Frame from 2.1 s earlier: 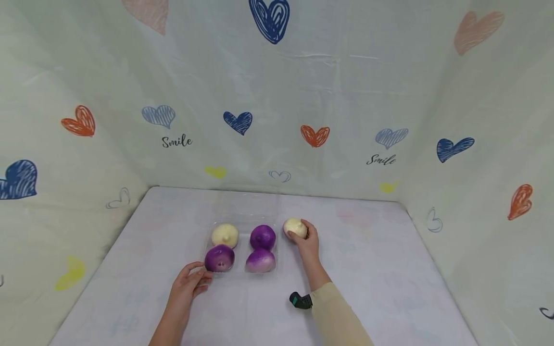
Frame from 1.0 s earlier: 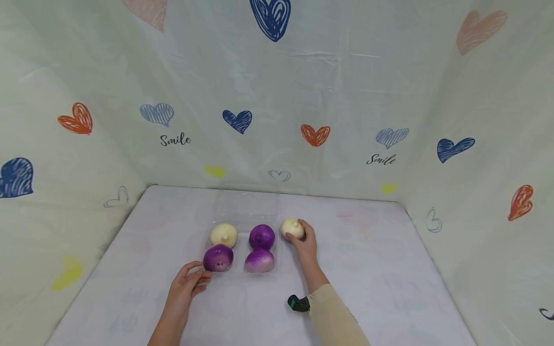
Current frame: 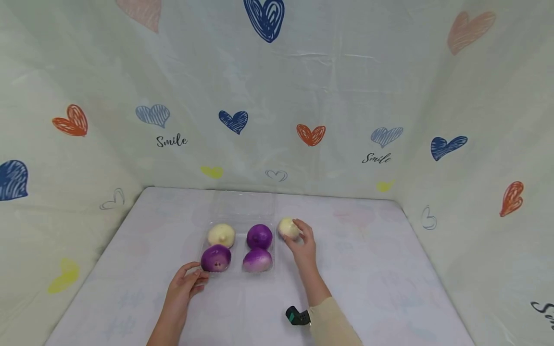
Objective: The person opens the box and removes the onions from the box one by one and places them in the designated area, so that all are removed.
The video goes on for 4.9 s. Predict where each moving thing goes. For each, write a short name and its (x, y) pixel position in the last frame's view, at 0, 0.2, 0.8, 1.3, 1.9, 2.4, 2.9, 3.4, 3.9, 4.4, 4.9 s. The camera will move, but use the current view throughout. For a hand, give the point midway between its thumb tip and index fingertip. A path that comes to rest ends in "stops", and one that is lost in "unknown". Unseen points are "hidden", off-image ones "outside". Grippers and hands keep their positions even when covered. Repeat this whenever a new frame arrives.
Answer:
purple onion with pale underside: (257, 260) (257, 260) (257, 260) (257, 260) (256, 260) (255, 260) (257, 255) (265, 245) (277, 240) (296, 233) (312, 231)
right hand: (286, 231) (282, 233) (263, 246) (254, 256) (252, 260) (253, 260) (255, 254) (265, 242) (278, 237) (295, 229) (310, 229)

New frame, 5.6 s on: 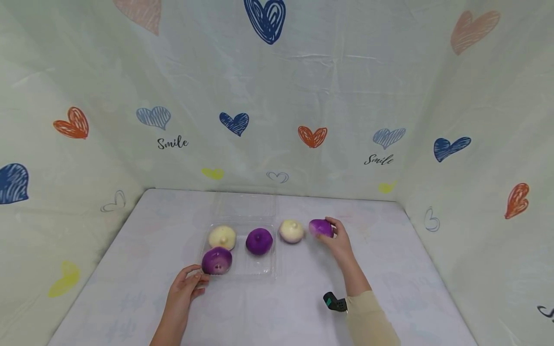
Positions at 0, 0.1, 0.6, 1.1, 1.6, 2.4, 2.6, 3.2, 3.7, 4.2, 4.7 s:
right hand: (320, 228) (319, 228) (315, 231) (313, 233) (312, 234) (311, 234) (312, 233) (295, 231) (267, 239) (240, 249) (222, 257)

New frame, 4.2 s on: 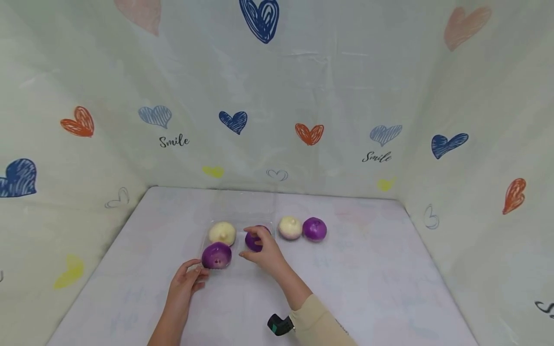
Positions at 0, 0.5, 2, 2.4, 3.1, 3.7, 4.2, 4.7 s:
purple and cream onion: (216, 256) (216, 256) (218, 256) (220, 254) (242, 245) (259, 239) (276, 234) (297, 231)
right hand: (239, 244) (221, 252) (212, 254) (216, 251) (240, 244) (257, 239) (274, 236) (295, 234)

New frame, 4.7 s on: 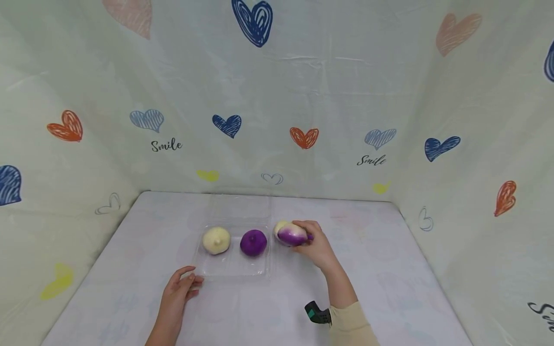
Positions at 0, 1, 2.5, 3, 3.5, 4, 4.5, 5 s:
purple and cream onion: (293, 235) (321, 232) (339, 232) (338, 233) stops
right hand: (290, 238) (321, 234) (340, 232) (339, 235) stops

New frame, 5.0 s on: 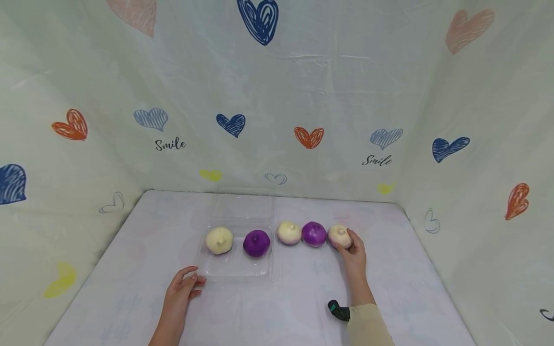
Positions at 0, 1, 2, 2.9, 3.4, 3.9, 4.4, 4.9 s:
right hand: (341, 239) (341, 239) (298, 234) (257, 242) (251, 244) stops

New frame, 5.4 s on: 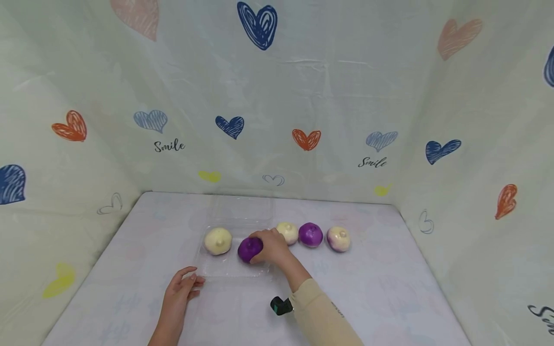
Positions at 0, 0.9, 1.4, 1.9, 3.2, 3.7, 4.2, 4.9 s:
dark purple onion: (251, 250) (280, 235) (306, 232) (333, 230) (367, 239) (364, 241) (362, 241) (359, 240)
right hand: (246, 252) (277, 238) (304, 234) (332, 233) (369, 242) (365, 243) (364, 243) (360, 244)

